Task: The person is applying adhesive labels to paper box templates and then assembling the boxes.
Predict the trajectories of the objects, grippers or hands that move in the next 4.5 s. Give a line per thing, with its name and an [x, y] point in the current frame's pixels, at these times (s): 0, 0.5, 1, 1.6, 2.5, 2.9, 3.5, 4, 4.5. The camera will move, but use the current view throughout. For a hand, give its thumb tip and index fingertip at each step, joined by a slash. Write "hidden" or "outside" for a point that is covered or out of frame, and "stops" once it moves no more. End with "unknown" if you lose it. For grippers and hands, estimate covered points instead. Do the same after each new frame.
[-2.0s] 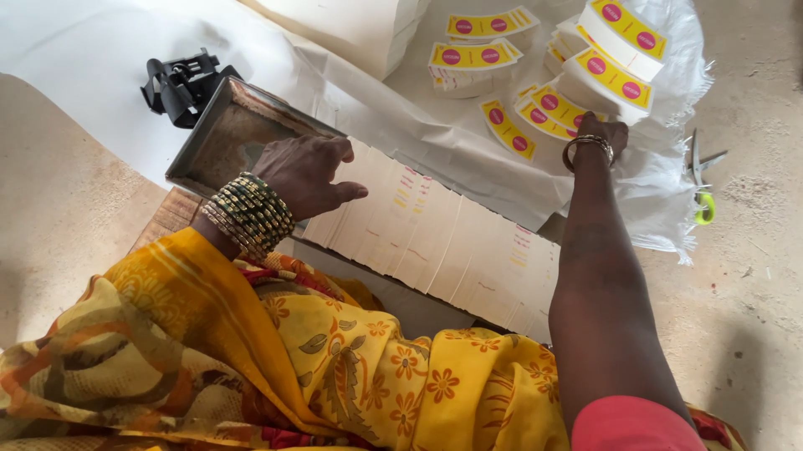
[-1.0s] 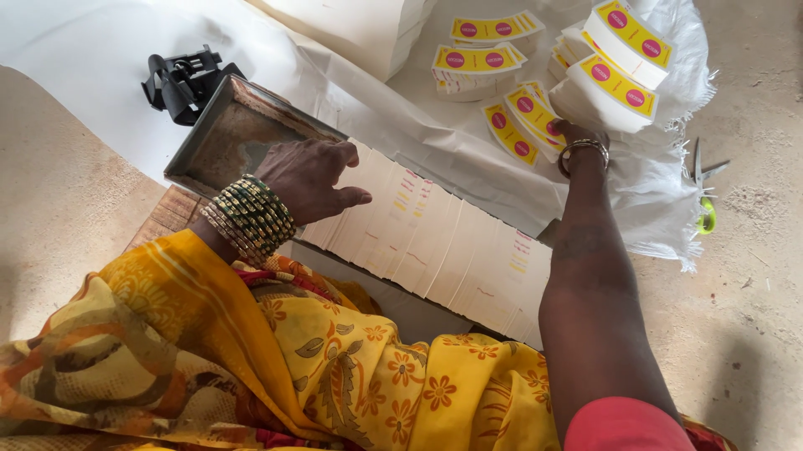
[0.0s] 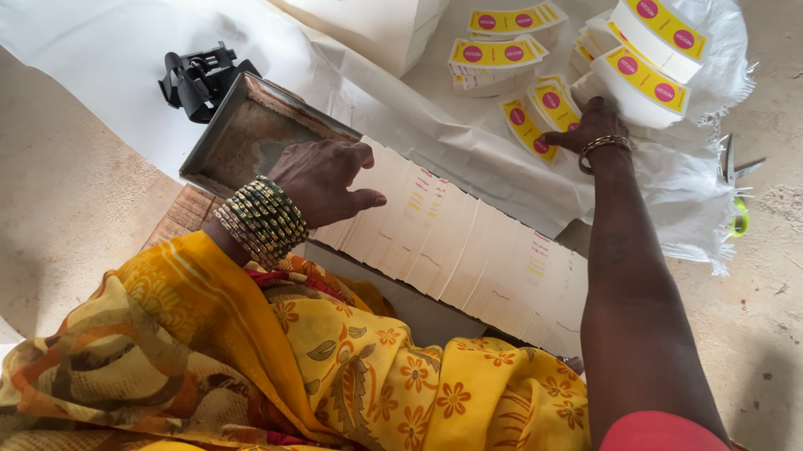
stack of yellow and pink printed paper blanks: [557, 108] [557, 107] [561, 115] [557, 114] [402, 151] [402, 157] [406, 155] [409, 156] [423, 155]
thin stack of yellow and pink paper blanks: [527, 130] [527, 130] [527, 130] [527, 130] [527, 130] [527, 130] [527, 130] [508, 121] [536, 109]
left hand: [382, 201]/[361, 166] [379, 203]/[359, 168] [378, 207]/[358, 169] [376, 204]/[357, 167] [408, 152]/[411, 148] [409, 158]/[412, 152] [415, 156]/[414, 148] [418, 158]/[416, 150] [427, 160]/[432, 154]
right hand: [542, 145]/[592, 109] [545, 145]/[580, 131] [549, 152]/[584, 138] [544, 153]/[580, 135] [432, 187]/[433, 160] [546, 145]/[560, 124] [548, 129]/[563, 123] [496, 138]/[519, 119] [525, 112]/[508, 116]

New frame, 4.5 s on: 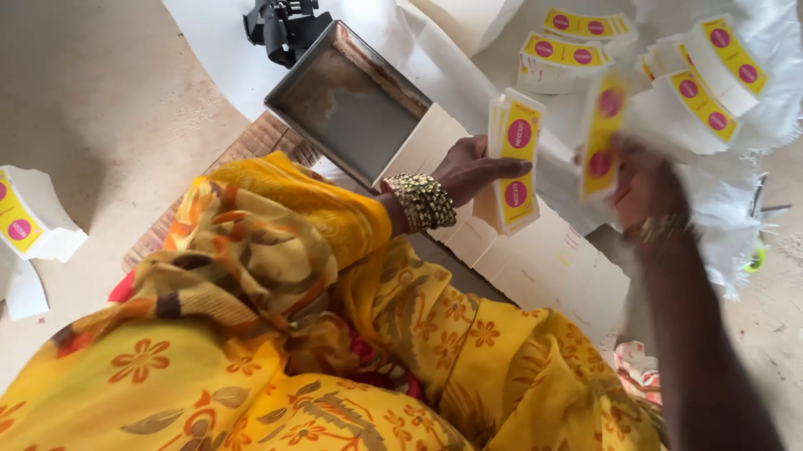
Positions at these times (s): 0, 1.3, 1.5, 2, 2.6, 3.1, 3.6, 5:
stack of yellow and pink printed paper blanks: [516, 162] [534, 226] [526, 223] [525, 215] [543, 213] [521, 215] [533, 215] [528, 224]
left hand: [524, 167]/[521, 162] [499, 227]/[541, 192] [477, 229]/[518, 171] [479, 213]/[506, 176] [537, 233]/[558, 188] [471, 229]/[508, 180] [493, 220]/[509, 185] [489, 224]/[512, 193]
right hand: [618, 139]/[598, 140] [524, 254]/[564, 198] [523, 250]/[553, 208] [582, 223]/[610, 192] [525, 239]/[558, 209] [523, 253]/[558, 197] [525, 230]/[585, 175] [530, 247]/[559, 220]

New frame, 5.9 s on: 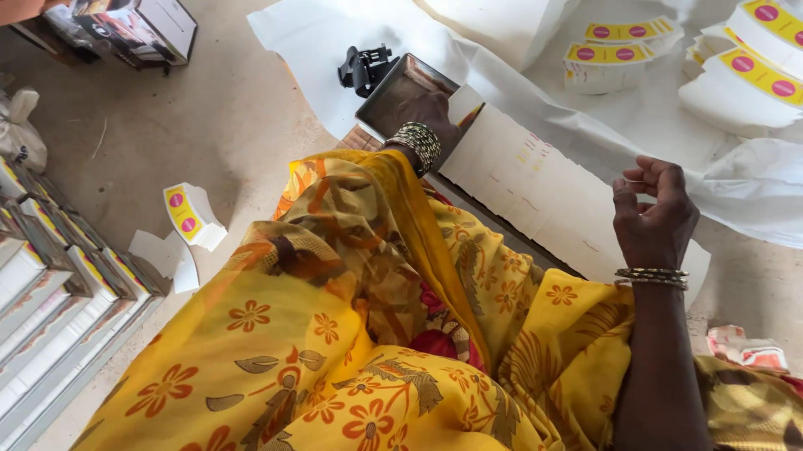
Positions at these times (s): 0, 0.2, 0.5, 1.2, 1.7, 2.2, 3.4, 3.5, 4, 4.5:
stack of yellow and pink printed paper blanks: [464, 108] [471, 109] [456, 122] hidden hidden hidden hidden hidden hidden hidden
bundle of yellow and pink printed paper blanks: [762, 78] [762, 78] [762, 78] [762, 78] [762, 78] [725, 59] [733, 58] [735, 50] [575, 81] [575, 147]
left hand: [445, 125]/[427, 106] [442, 128]/[423, 107] [422, 132]/[404, 111] [431, 114]/[409, 89] [514, 130]/[501, 111] [512, 139]/[501, 120] [514, 134]/[502, 118] [512, 135]/[500, 120] [583, 127]/[565, 129] [526, 170]/[535, 145]
right hand: [617, 183]/[640, 162] [625, 180]/[644, 163] [626, 179]/[640, 169] [556, 178]/[566, 169] [786, 115]/[799, 117] [727, 103]/outside [758, 102]/[801, 90] [756, 100]/[801, 89] [551, 157]/[582, 152] [551, 188]/[594, 120]

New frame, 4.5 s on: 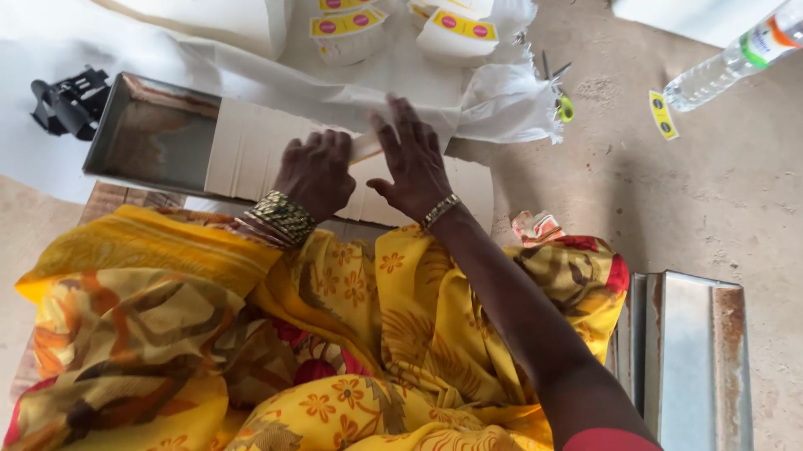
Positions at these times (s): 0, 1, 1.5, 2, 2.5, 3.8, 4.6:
bundle of yellow and pink printed paper blanks: [365, 148] [336, 159] [335, 170] [331, 173] [332, 182] [223, 121] hidden
left hand: [341, 175]/[339, 147] [350, 165]/[333, 137] [337, 170]/[330, 141] [337, 179]/[331, 156] [342, 188]/[334, 165] [235, 121]/[206, 139] [154, 61]/[126, 60]
right hand: [370, 183]/[375, 111] [374, 174]/[386, 153] [381, 174]/[385, 145] [364, 171]/[371, 111] [377, 179]/[383, 153] [405, 145]/[412, 144] [185, 334]/[171, 286]

